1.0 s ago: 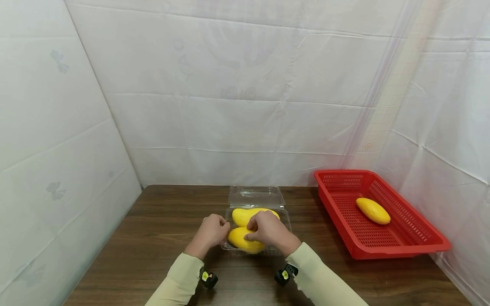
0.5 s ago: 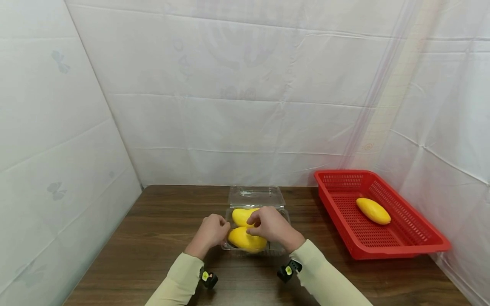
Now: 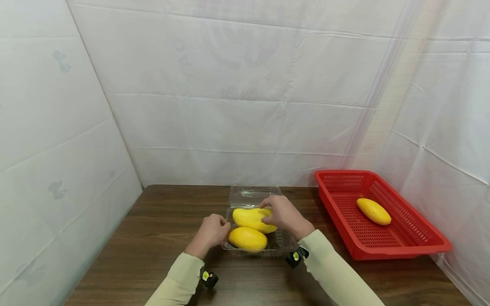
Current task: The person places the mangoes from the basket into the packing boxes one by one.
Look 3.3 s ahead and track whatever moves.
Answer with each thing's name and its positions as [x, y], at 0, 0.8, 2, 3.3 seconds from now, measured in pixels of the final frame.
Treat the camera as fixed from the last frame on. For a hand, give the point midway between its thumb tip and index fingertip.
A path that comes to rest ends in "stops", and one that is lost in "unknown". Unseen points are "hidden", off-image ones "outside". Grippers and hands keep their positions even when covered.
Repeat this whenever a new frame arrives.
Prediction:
right hand: [254, 216] [256, 217] [266, 211] [327, 193]

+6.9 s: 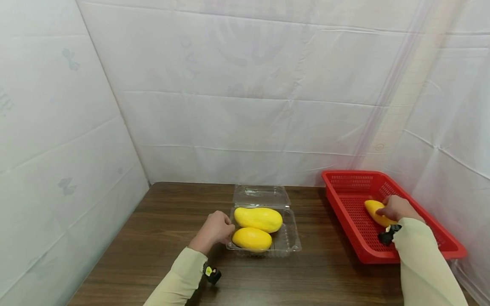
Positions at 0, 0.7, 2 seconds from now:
oval yellow mango: [380, 213] [377, 214] [368, 214]
right hand: [375, 211] [371, 216] [361, 212]

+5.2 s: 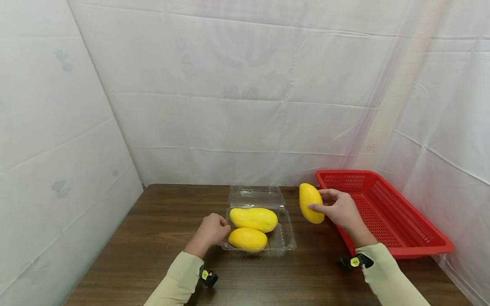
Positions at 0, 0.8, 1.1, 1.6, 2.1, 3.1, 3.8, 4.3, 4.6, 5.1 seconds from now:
oval yellow mango: [311, 203] [292, 215] [287, 217] [284, 221] [282, 223] [279, 233] stops
left hand: [221, 234] [221, 233] [221, 233] [222, 232] [221, 233] [221, 232] [224, 231] [222, 214] [221, 211] [223, 209]
right hand: [307, 200] [289, 211] [285, 214] [280, 218] [277, 220] [273, 219] [278, 212] [283, 206] [280, 209] [278, 209]

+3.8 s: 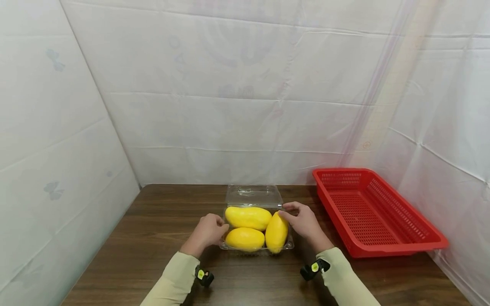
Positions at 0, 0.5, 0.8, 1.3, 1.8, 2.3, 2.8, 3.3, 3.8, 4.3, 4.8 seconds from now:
left hand: [221, 231] [220, 213] [218, 211] stops

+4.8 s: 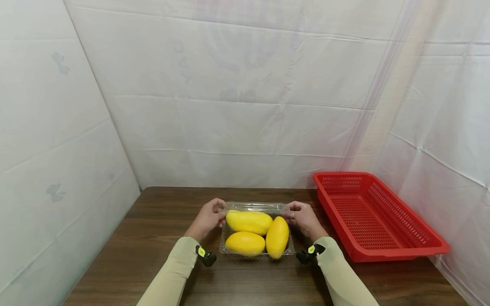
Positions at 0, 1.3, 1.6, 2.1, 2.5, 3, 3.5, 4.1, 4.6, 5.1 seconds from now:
left hand: [221, 211] [220, 212] [220, 211] [217, 221] [216, 232] [216, 236] [218, 239] stops
right hand: [278, 212] [279, 212] [281, 209] [288, 222] [286, 233] [285, 239] stops

